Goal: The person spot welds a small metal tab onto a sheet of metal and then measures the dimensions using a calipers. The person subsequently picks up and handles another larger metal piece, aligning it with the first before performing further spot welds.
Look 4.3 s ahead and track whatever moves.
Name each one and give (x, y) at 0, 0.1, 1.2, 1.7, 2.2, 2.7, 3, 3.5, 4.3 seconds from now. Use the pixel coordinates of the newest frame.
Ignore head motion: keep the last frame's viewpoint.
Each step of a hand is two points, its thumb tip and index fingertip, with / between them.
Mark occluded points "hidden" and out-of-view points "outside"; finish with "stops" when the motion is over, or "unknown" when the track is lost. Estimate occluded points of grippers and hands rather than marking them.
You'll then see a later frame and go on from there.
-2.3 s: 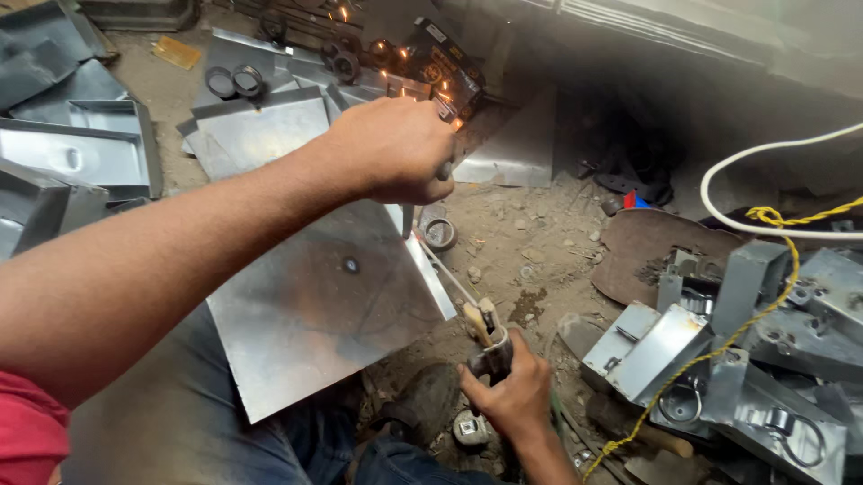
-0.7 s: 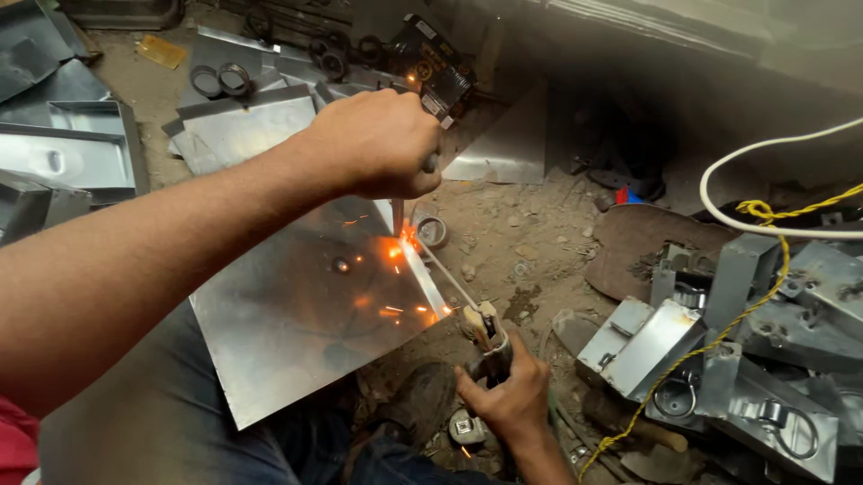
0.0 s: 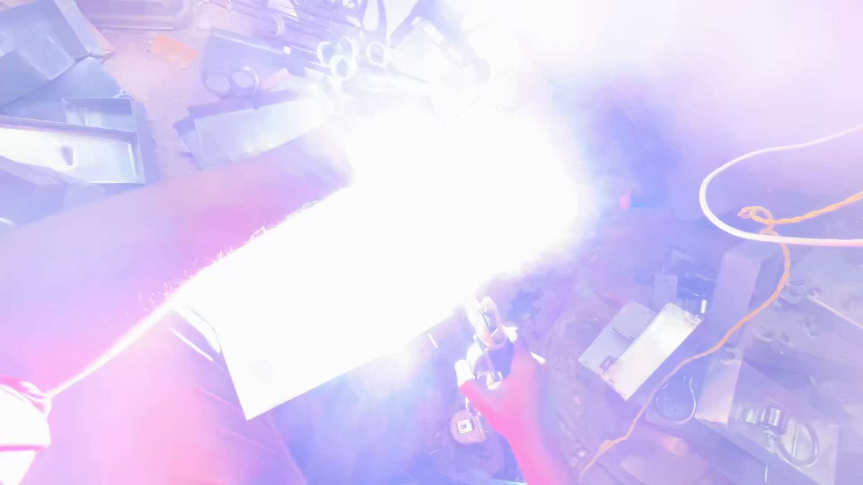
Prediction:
welding electrode holder with rod: (492, 339) (490, 340) (490, 344) (490, 345) (487, 345) (486, 344) (485, 344) (541, 346) (491, 317)
left hand: (428, 171)/(421, 166) (427, 169)/(424, 162) (430, 170)/(409, 167) (432, 168)/(442, 156) (428, 167)/(427, 164) (428, 166)/(424, 163) (433, 165)/(416, 165) (427, 171)/(408, 160) (435, 173)/(413, 166)
right hand: (461, 366)/(487, 341) (460, 364)/(484, 340) (460, 366)/(488, 338) (459, 366)/(486, 347) (457, 367)/(484, 348) (456, 366)/(485, 345) (456, 366)/(486, 347) (494, 360)/(534, 338) (490, 337)/(507, 314)

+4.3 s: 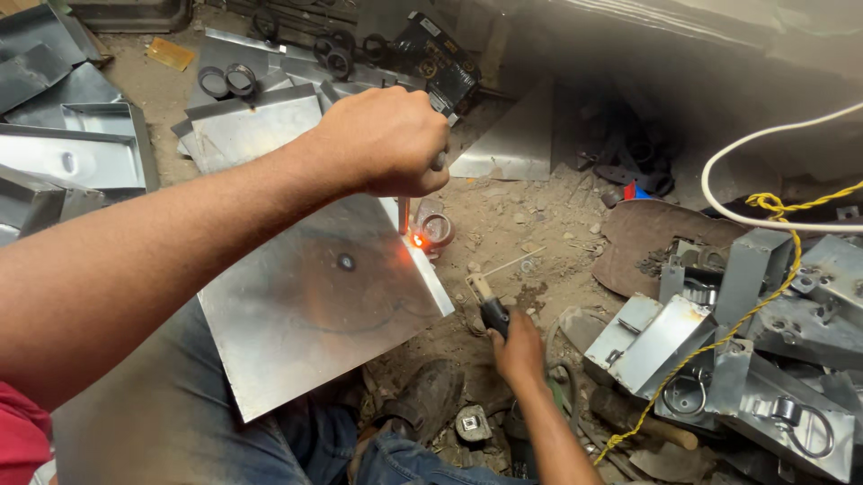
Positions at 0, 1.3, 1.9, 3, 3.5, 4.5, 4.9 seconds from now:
steel sheet with folded edge and weld spot: (324, 288) (324, 288) (318, 270) (310, 236) (308, 238) (302, 243) (298, 246)
welding electrode holder with rod: (492, 310) (446, 334) stops
metal hammer: (406, 206) (400, 367) (542, 349) (463, 285) (453, 293) (534, 309) (480, 351)
left hand: (429, 168)/(406, 162) (384, 373)/(384, 312) (233, 245)/(215, 194) (220, 182)/(222, 152) (214, 191)/(217, 164) (207, 203)/(201, 178) (197, 206)/(195, 189)
right hand: (492, 330)/(508, 307) (413, 398)/(410, 386) (503, 338)/(504, 328) (433, 270)/(443, 263) (429, 276)/(435, 271) (504, 296)/(504, 302) (467, 352)/(482, 358)

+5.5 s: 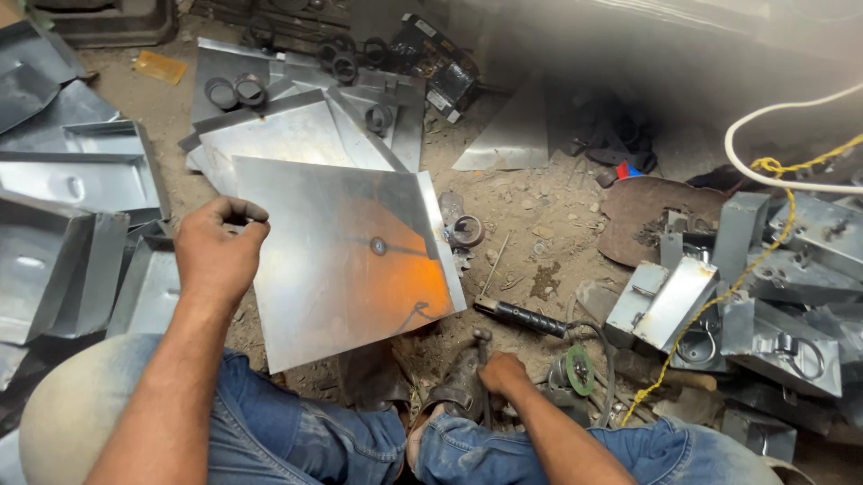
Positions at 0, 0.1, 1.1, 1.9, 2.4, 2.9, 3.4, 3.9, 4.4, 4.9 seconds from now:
steel sheet with folded edge and weld spot: (348, 253) (345, 251) (357, 284) (378, 291) (384, 284) (383, 289) (390, 290) (407, 278) (411, 272) (411, 267)
left hand: (262, 224)/(262, 215) (262, 225)/(260, 216) (290, 252)/(292, 266) (338, 287)/(338, 305) (347, 291)/(349, 303) (339, 301)/(343, 303) (346, 300)/(347, 298) (351, 299)/(349, 301) (354, 294)/(357, 298) (356, 278)/(359, 285)
right hand: (480, 367)/(493, 366) (475, 354)/(485, 352) (414, 353)/(401, 345) (470, 345)/(457, 334) (478, 345)/(460, 331) (464, 349)/(453, 331) (459, 348)/(449, 329) (459, 345)/(455, 328) (470, 338)/(459, 318) (469, 323)/(461, 306)

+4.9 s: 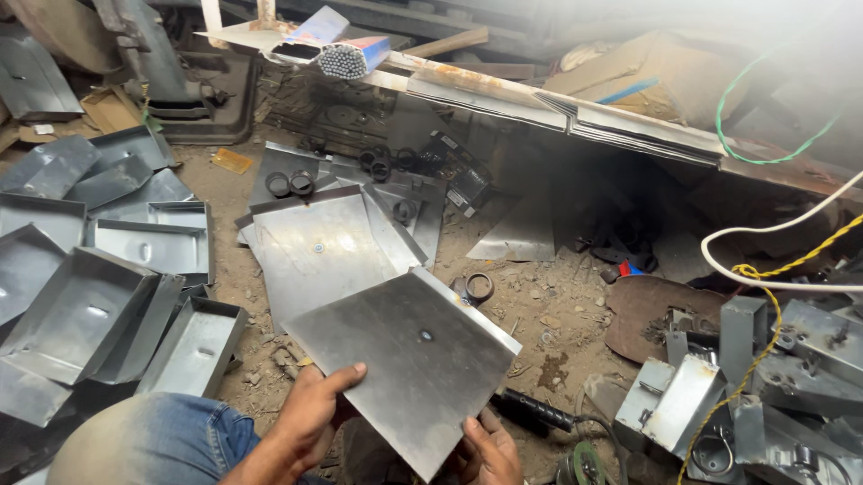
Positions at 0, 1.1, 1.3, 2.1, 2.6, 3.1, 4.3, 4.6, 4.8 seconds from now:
steel sheet with folded edge and weld spot: (409, 361) (308, 198) (316, 193) (307, 182) stops
left hand: (360, 365)/(363, 370) (298, 220)/(298, 225) (312, 220)/(318, 237) (397, 390)/(413, 345) (380, 403)/(380, 367) (379, 368)/(384, 338) (426, 128)/(393, 91) (420, 124)/(385, 90) (404, 125)/(393, 89)
right hand: (469, 416)/(464, 396) (459, 435)/(451, 422) (443, 440)/(436, 424) (454, 428)/(445, 410) (533, 407)/(534, 395) (491, 437)/(493, 407) (519, 130)/(548, 103) stops

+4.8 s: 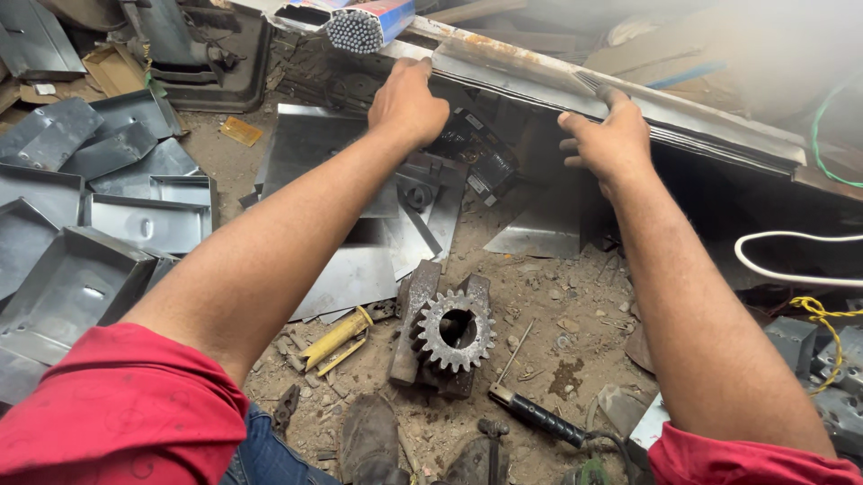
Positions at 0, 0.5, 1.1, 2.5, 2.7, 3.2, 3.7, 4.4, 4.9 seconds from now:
plain shiny steel sheet with folded edge: (515, 71) (518, 74) (521, 84) (449, 351) (446, 345) (445, 349) (442, 344) (441, 345) (463, 341)
left hand: (434, 104)/(425, 62) (442, 103)/(431, 63) (438, 84)/(425, 81) (379, 384)/(370, 377) (370, 389)/(368, 386) (368, 396)/(359, 386) (363, 395)/(348, 372) (361, 406)/(345, 382) (195, 401)/(181, 346)
right hand: (565, 118)/(597, 88) (573, 109)/(607, 88) (613, 112)/(631, 105) (517, 410)/(511, 382) (506, 410)/(502, 383) (483, 453)/(529, 394) (484, 446)/(512, 389) (484, 449)/(511, 394) (575, 338)/(584, 320)

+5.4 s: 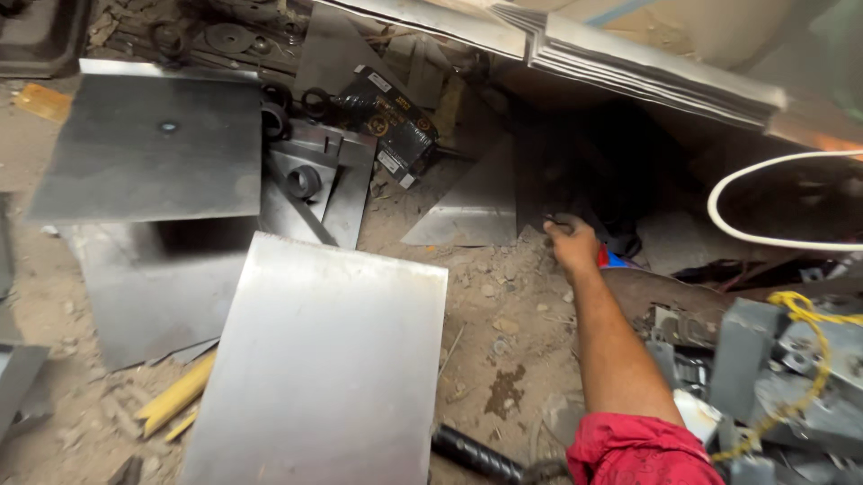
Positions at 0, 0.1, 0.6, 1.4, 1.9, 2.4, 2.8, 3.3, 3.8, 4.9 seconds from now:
bent metal strap with holes: hidden hidden hidden (502, 330) (401, 367) (401, 349) (395, 342) (390, 333) stops
left hand: (137, 406)/(112, 371) (134, 413)/(110, 377) (137, 436)/(112, 401) (216, 444)/(190, 407) (386, 375)/(417, 382) (396, 373)/(393, 363) (388, 360)/(379, 357) (381, 353)/(377, 353) (381, 351)/(385, 351) (376, 354)/(378, 356)
right hand: (545, 223)/(553, 215) (546, 219)/(564, 207) (561, 196)/(575, 193) (517, 364)/(508, 333) (437, 408)/(447, 363) (423, 392)/(418, 377) (407, 391)/(408, 376) (397, 399)/(415, 372) (412, 387)/(420, 366) (487, 444)/(482, 412)

